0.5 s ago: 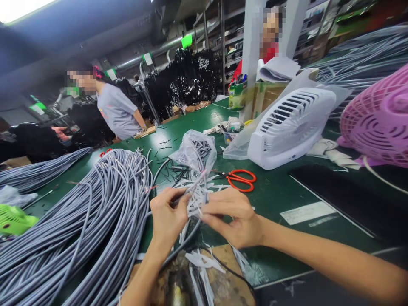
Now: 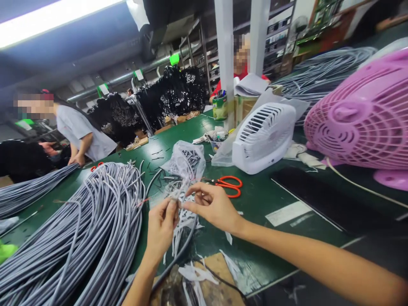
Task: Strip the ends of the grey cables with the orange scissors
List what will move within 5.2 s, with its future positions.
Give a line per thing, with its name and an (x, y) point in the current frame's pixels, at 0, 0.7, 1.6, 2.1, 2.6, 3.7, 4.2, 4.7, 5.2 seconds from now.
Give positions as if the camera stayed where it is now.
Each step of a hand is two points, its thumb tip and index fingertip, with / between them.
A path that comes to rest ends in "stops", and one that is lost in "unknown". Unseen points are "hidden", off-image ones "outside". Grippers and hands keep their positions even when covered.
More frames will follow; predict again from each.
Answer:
grey cable with stripped end: (178, 203) (184, 204) (185, 203) (184, 200) (183, 199) (180, 208) (183, 213) (181, 210) (180, 204)
thin dark metal pick: hidden hidden hidden hidden hidden hidden (199, 208) (201, 195) (201, 196)
left hand: (176, 199)/(176, 219) (187, 204)/(190, 216) (190, 203)/(190, 211) (191, 201)/(190, 212) (184, 201)/(184, 200) (178, 200)/(182, 213) (158, 195)/(184, 217) (176, 208)/(188, 202) (183, 207)/(183, 207)
right hand: (181, 202)/(184, 198) (189, 204)/(186, 205) (185, 194)/(188, 199) (183, 195)/(189, 196) (183, 200)/(188, 203) (188, 196)/(192, 202) (179, 216)/(184, 213) (184, 199)/(186, 199) (184, 194)/(190, 197)

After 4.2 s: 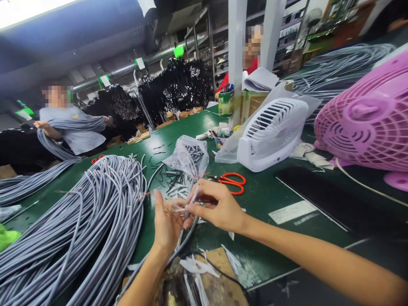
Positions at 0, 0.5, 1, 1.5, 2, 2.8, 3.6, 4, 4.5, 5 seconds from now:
grey cable with stripped end: (189, 207) (186, 204) (185, 198) (190, 198) (193, 201) (187, 201) (178, 191) (181, 199) (173, 192) (178, 195)
thin dark metal pick: (205, 202) (207, 190) (207, 190) (207, 191) (208, 190) (217, 185) (209, 183) (208, 198) (207, 218) (206, 240)
left hand: (164, 188)/(189, 211) (181, 201)/(194, 196) (188, 201)/(188, 202) (189, 203)/(190, 202) (193, 202)/(192, 204) (184, 196)/(186, 203) (182, 196)/(180, 193) (181, 203)/(184, 198) (172, 197)/(177, 193) (172, 199)/(180, 195)
right hand: (185, 210)/(189, 207) (190, 193)/(192, 193) (189, 188)/(195, 192) (187, 204)/(190, 187) (194, 195)/(194, 185) (187, 201)/(189, 183) (203, 178)/(204, 179) (198, 190)/(197, 194) (199, 220)/(205, 221) (193, 239)/(197, 253)

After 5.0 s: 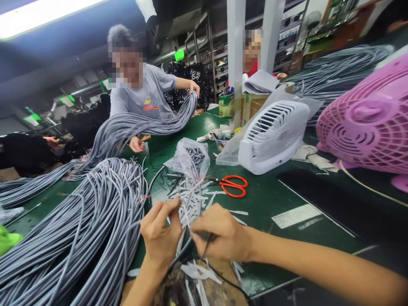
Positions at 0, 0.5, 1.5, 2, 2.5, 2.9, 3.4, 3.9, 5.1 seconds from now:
grey cable with stripped end: (178, 198) (174, 200) (184, 204) (185, 205) (187, 211) (189, 211) (190, 206) (186, 199) (180, 196)
left hand: (172, 202)/(181, 198) (173, 204)/(178, 203) (182, 206)/(187, 203) (182, 209)/(188, 204) (185, 209)/(189, 228) (187, 209)/(187, 232) (189, 203)/(193, 213) (184, 203)/(188, 195) (183, 198)/(184, 207)
right hand: (194, 244)/(198, 258) (198, 193)/(195, 196) (198, 198)/(199, 203) (198, 200)/(199, 206) (198, 206)/(200, 214) (192, 209)/(195, 221) (194, 208)/(200, 224) (192, 205)/(195, 217) (197, 206)/(197, 217)

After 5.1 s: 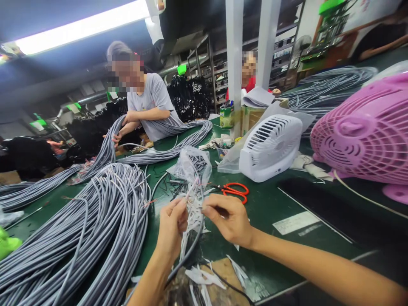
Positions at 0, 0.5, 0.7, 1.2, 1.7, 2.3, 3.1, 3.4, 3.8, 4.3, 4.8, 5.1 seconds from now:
grey cable with stripped end: (187, 198) (179, 201) (180, 204) (195, 216) (188, 202) (166, 192) (193, 208) (196, 207) (197, 203) (199, 211) (189, 209) (193, 217)
thin dark metal pick: hidden hidden (216, 197) hidden hidden hidden (212, 210) hidden hidden hidden hidden hidden
left hand: (190, 200)/(190, 209) (191, 203)/(185, 216) (191, 206)/(188, 214) (204, 218)/(196, 229) (196, 203)/(192, 199) (173, 189)/(170, 205) (167, 193)/(199, 214) (200, 209)/(201, 226) (200, 205)/(197, 210) (211, 215)/(202, 235) (205, 208)/(199, 216) (212, 222)/(204, 231)
right hand: (203, 207)/(203, 217) (201, 206)/(204, 217) (197, 203)/(201, 206) (209, 189)/(210, 195) (197, 204)/(198, 209) (194, 230)/(197, 226) (199, 199)/(202, 208) (209, 180)/(212, 187) (198, 205)/(198, 202) (207, 187)/(207, 192) (209, 188)/(210, 196) (213, 183)/(209, 187)

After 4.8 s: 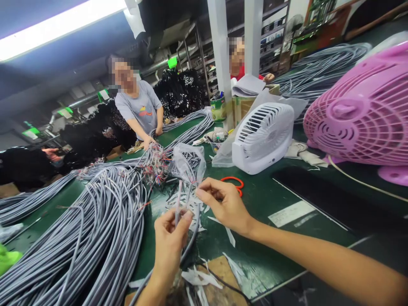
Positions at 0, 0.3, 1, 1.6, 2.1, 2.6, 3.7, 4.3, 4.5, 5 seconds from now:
grey cable with stripped end: (177, 214) (183, 221) (182, 210) (178, 207) (179, 210) (187, 211) (172, 212) stops
left hand: (193, 212)/(189, 220) (202, 225)/(195, 235) (187, 209)/(188, 208) (180, 213)/(181, 211) (183, 215)/(185, 215) (183, 212)/(181, 231) (185, 214)/(186, 216) (183, 214)/(187, 217) (185, 215)/(186, 221) (186, 216)/(187, 219)
right hand: (196, 190)/(198, 198) (199, 184)/(197, 188) (193, 234)/(193, 242) (197, 200)/(197, 203) (192, 208)/(192, 210) (193, 211)/(191, 217) (189, 216)/(199, 230) stops

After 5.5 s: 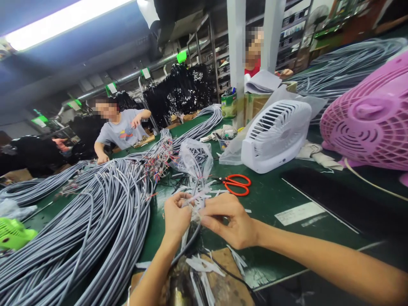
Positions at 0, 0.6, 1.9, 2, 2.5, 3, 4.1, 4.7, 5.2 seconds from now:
grey cable with stripped end: (188, 201) (187, 191) (184, 196) (182, 195) (182, 197) (188, 200) (200, 191) (203, 205) (192, 197)
left hand: (191, 197)/(187, 199) (194, 195)/(190, 195) (182, 197)/(185, 200) (175, 192)/(177, 195) (180, 198)/(183, 203) (185, 201)/(189, 204) (187, 207)/(202, 197) (199, 208)/(186, 215) (194, 200)/(192, 194)
right hand: (205, 224)/(209, 237) (190, 203)/(192, 172) (199, 216)/(199, 221) (198, 234)/(207, 242) (205, 187)/(207, 192) (200, 194)/(203, 201) (200, 184)/(206, 194) (206, 211)/(191, 181) (193, 202)/(198, 203)

